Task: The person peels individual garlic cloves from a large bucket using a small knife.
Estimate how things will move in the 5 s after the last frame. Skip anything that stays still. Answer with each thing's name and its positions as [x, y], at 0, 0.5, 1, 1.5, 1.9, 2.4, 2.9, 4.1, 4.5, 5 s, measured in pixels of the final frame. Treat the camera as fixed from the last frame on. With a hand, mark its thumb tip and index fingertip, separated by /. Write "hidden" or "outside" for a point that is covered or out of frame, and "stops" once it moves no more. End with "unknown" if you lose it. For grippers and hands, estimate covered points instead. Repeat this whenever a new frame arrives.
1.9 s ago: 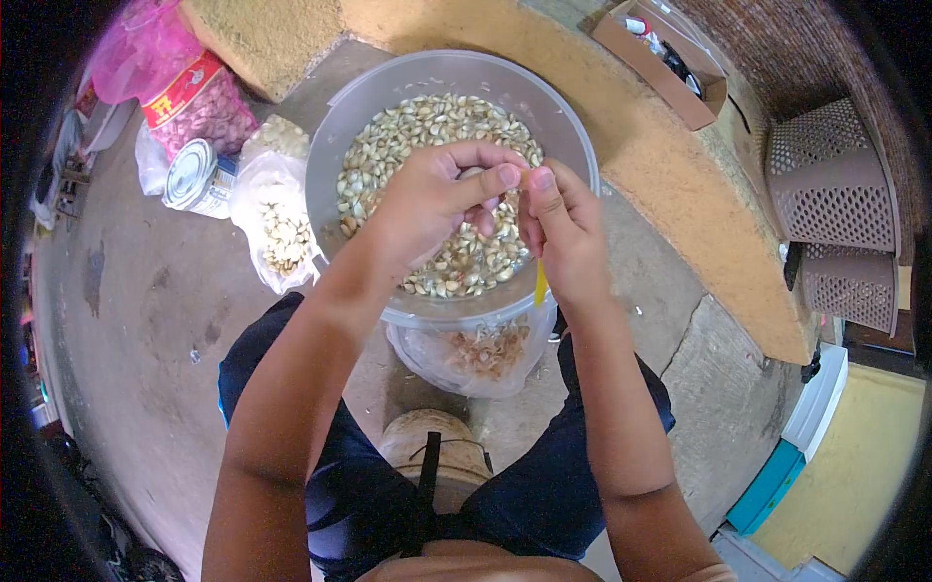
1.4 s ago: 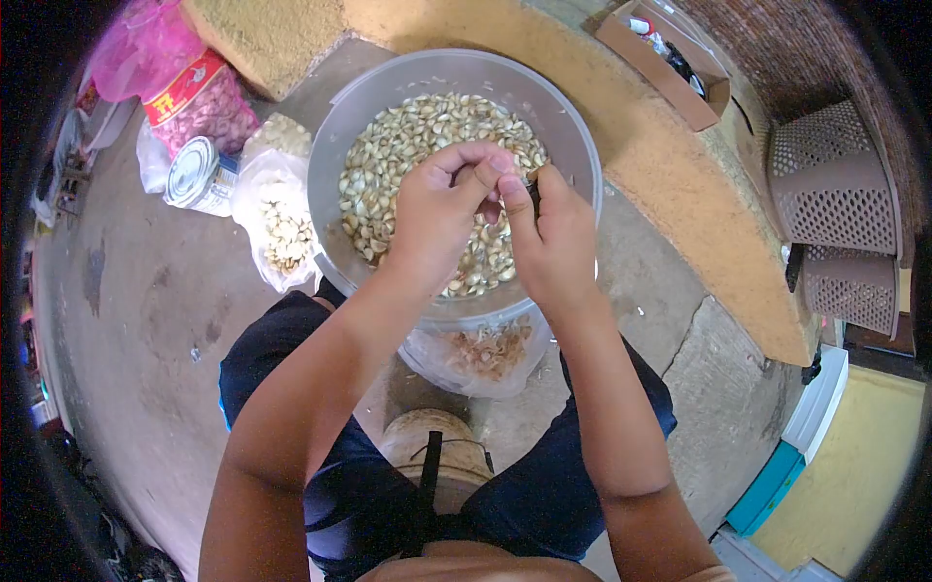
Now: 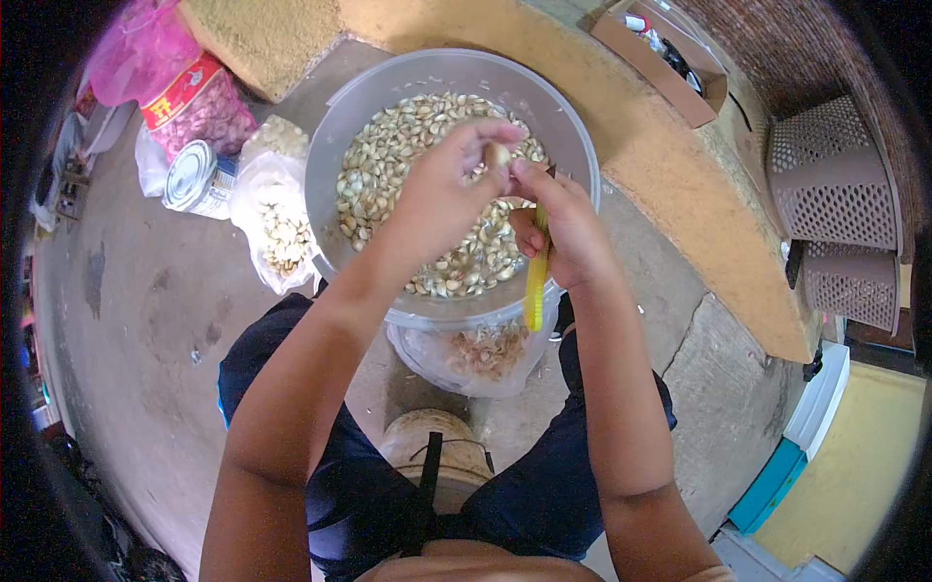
yellow utility knife: [537, 262] [553, 255] [549, 223] [578, 318] [596, 325] [587, 298] [536, 268] [546, 169] [559, 219] [540, 236]
plump garlic clove: [497, 154] hidden hidden hidden [478, 324] [555, 239] hidden [526, 165] [545, 161] [530, 159]
slender garlic clove: hidden hidden hidden hidden hidden [511, 183] [505, 173] [477, 153] [476, 161] [473, 146]
left hand: [506, 173]/[515, 138] [450, 190]/[447, 175] [455, 210]/[455, 207] [465, 202]/[457, 204] [466, 202]/[461, 207] [521, 171]/[514, 180] [500, 180]/[493, 175] [463, 160]/[462, 160] [461, 166]/[459, 164] [458, 159]/[457, 153]
right hand: [519, 166]/[507, 182] [523, 171]/[516, 179] [515, 214]/[520, 215] [479, 344]/[485, 327] [501, 358]/[495, 315] [554, 222]/[549, 236] [519, 169]/[513, 175] [497, 159]/[503, 155] [515, 153]/[521, 150] [495, 154]/[493, 155]

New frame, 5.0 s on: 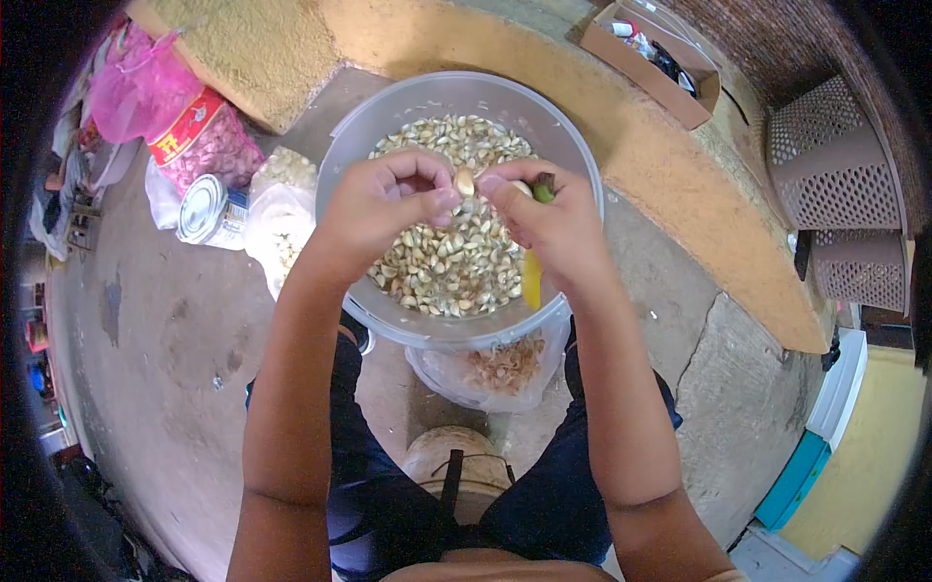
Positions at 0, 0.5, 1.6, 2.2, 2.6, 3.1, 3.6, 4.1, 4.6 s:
yellow utility knife: [534, 262] [539, 267] [542, 255] [541, 204] [507, 223] [509, 216] [525, 210] [529, 209] [533, 259]
plump garlic clove: [520, 189] [525, 189] [535, 194] [521, 201] [496, 208] [497, 203] [507, 210] [509, 210] [528, 205]
slender garlic clove: [465, 182] [467, 191] [485, 181] [479, 184] [468, 184] [468, 185] [465, 199] [467, 200] [483, 201]
left hand: [451, 196]/[450, 189] [456, 202]/[451, 202] [420, 162]/[435, 161] [460, 187]/[461, 176] [453, 183]/[449, 174] [452, 189]/[450, 184] [441, 174]/[439, 169] [441, 187]/[449, 189] [468, 199]/[476, 200]
right hand: [486, 188]/[485, 187] [494, 186]/[498, 189] [498, 192]/[494, 182] [493, 199]/[485, 176] [480, 208]/[474, 183] [474, 203]/[480, 180] [477, 214]/[477, 193] [483, 216]/[479, 198] [489, 206]/[482, 189]

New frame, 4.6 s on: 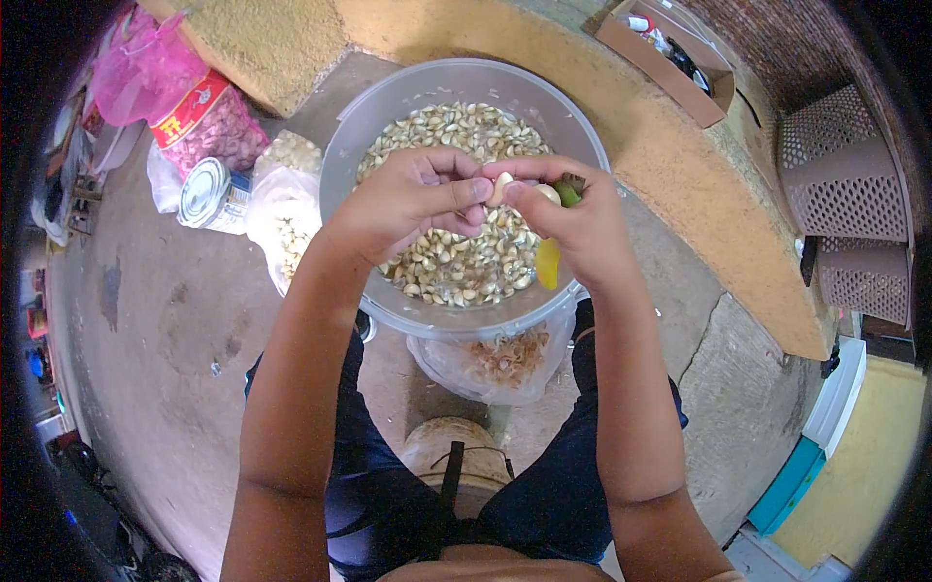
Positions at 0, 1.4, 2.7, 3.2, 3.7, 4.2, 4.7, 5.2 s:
yellow utility knife: [550, 250] [526, 259] [501, 334] [513, 295] [555, 207] [576, 210] [587, 210] [619, 282]
slender garlic clove: [499, 188] [500, 168] hidden hidden hidden hidden hidden hidden
left hand: [485, 185]/[492, 187] [467, 157]/[460, 151] [506, 188]/[497, 185] [477, 181]/[465, 184] [483, 225]/[484, 224] [515, 358]/[523, 354] [536, 389]/[542, 384] [575, 350]/[578, 337]
right hand: [507, 193]/[499, 175] [499, 173]/[501, 172] [428, 284]/[431, 267] [465, 231]/[465, 231] [531, 203]/[535, 196] [554, 209]/[556, 204] [565, 210]/[567, 202] [594, 195]/[580, 195]

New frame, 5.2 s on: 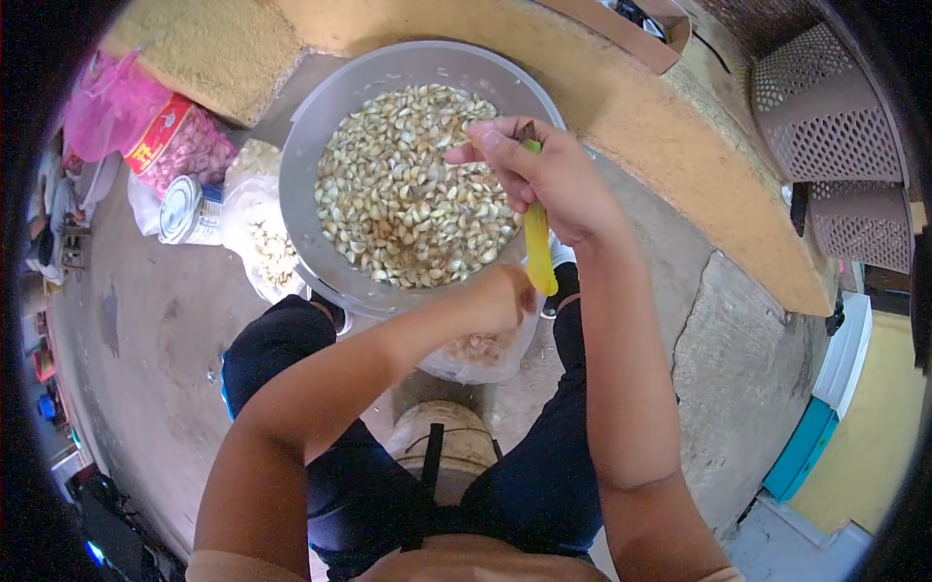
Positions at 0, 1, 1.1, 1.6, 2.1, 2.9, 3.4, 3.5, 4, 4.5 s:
yellow utility knife: [536, 230] [476, 219] [467, 217] [466, 208] [442, 198] [430, 192] [441, 237] [448, 237] [449, 233] [442, 231]
plump garlic clove: hidden [437, 130] [430, 123] [409, 136] [368, 123] [373, 150] [382, 144] [387, 143] [392, 135] [381, 137]
left hand: [527, 317]/[530, 303] [353, 102]/[382, 98] [379, 110]/[402, 108] [394, 131]/[404, 121] [377, 137]/[367, 106] [377, 163]/[378, 136] [390, 159]/[391, 132] [394, 155]/[393, 131] [392, 144]/[402, 126] [371, 120]/[398, 125]
right hand: [486, 138]/[478, 143] [448, 102]/[435, 131] [442, 96]/[430, 123] [427, 121]/[423, 142] [412, 129]/[410, 146] [368, 152]/[396, 172] [385, 133]/[399, 176] [388, 131]/[403, 171] [392, 133]/[406, 164] [389, 130]/[392, 165]

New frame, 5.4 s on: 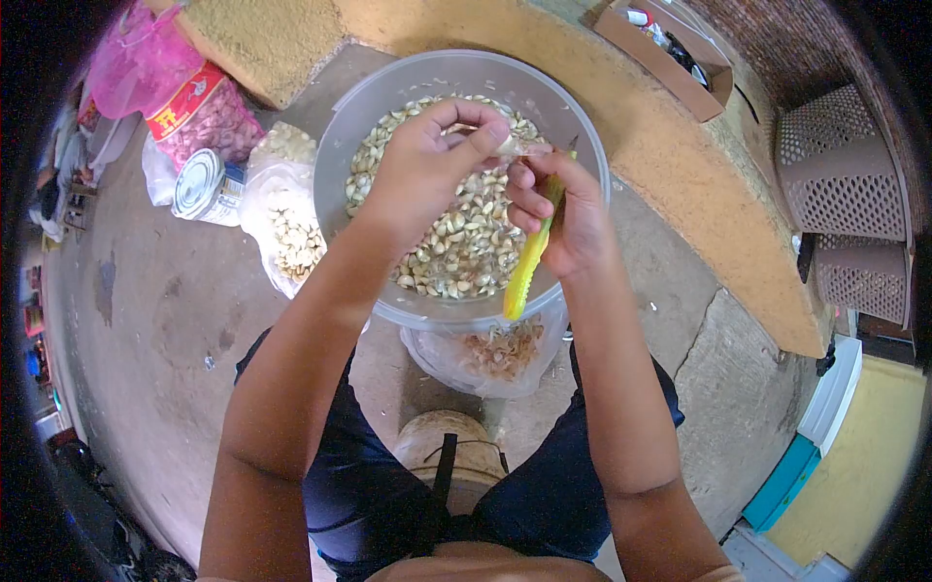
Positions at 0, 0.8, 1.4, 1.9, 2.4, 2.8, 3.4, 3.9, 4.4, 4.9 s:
yellow utility knife: [534, 243] [555, 229] [552, 222] [558, 210] [555, 215] [554, 221] [549, 226] [557, 225] [565, 192] [557, 227]
plump garlic clove: [504, 145] [496, 127] [496, 138] [509, 149] [510, 156] [501, 151] [503, 145] [512, 150] [520, 161] [524, 167]
left hand: [498, 129]/[500, 129] [483, 121]/[502, 124] [484, 130]/[501, 122] [499, 143]/[501, 134] [499, 152]/[505, 150] [486, 134]/[496, 139] [483, 130]/[503, 140] [498, 141]/[503, 141] [504, 149]/[510, 150] [503, 152]/[517, 157]
right hand: [542, 146]/[528, 158] [532, 146]/[528, 149] [509, 156]/[522, 142] [525, 156]/[526, 150] [524, 156]/[529, 149] [518, 160]/[521, 154] [523, 158]/[522, 156] [526, 157]/[526, 158] [530, 172]/[535, 164] [535, 166]/[532, 168]

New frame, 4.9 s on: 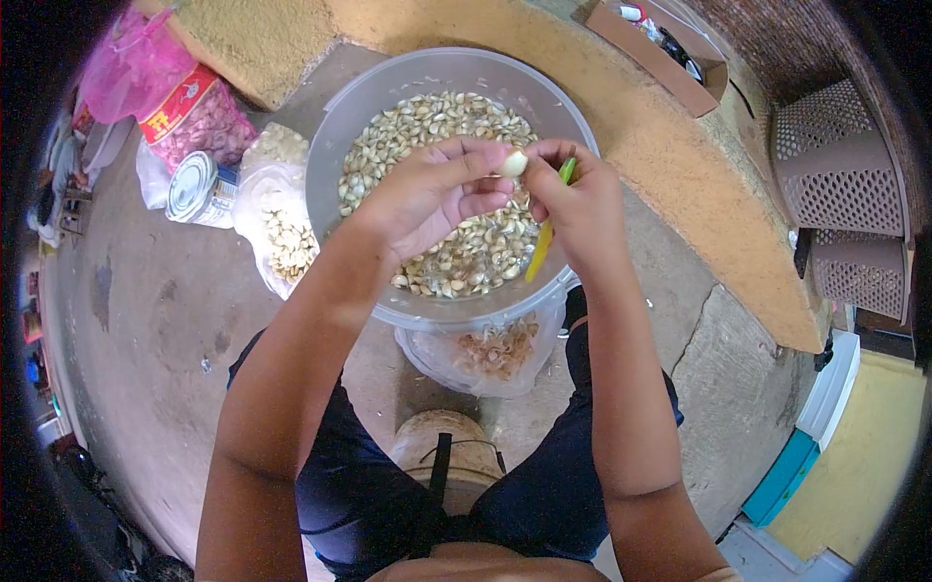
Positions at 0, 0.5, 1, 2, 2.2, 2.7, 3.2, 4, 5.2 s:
yellow utility knife: [548, 226] [541, 227] [533, 231] [542, 216] [531, 190] [506, 204] [492, 254] [568, 346] [560, 370]
plump garlic clove: [513, 164] [496, 148] [501, 153] [496, 164] [500, 182] [310, 160] hidden hidden hidden
left hand: [491, 149]/[505, 155] [489, 140]/[485, 144] [490, 138]/[483, 141] [488, 152]/[497, 155] [502, 170]/[494, 166] [316, 175]/[312, 144] [222, 172]/[219, 169] [384, 229]/[384, 216] [399, 242]/[400, 240]
right hand: [524, 163]/[522, 165] [509, 156]/[510, 160] [499, 165]/[502, 152] [498, 183]/[504, 159] [502, 190]/[506, 164] [479, 212]/[501, 209] [485, 267]/[492, 249] [500, 346]/[500, 341] [492, 357]/[486, 345]

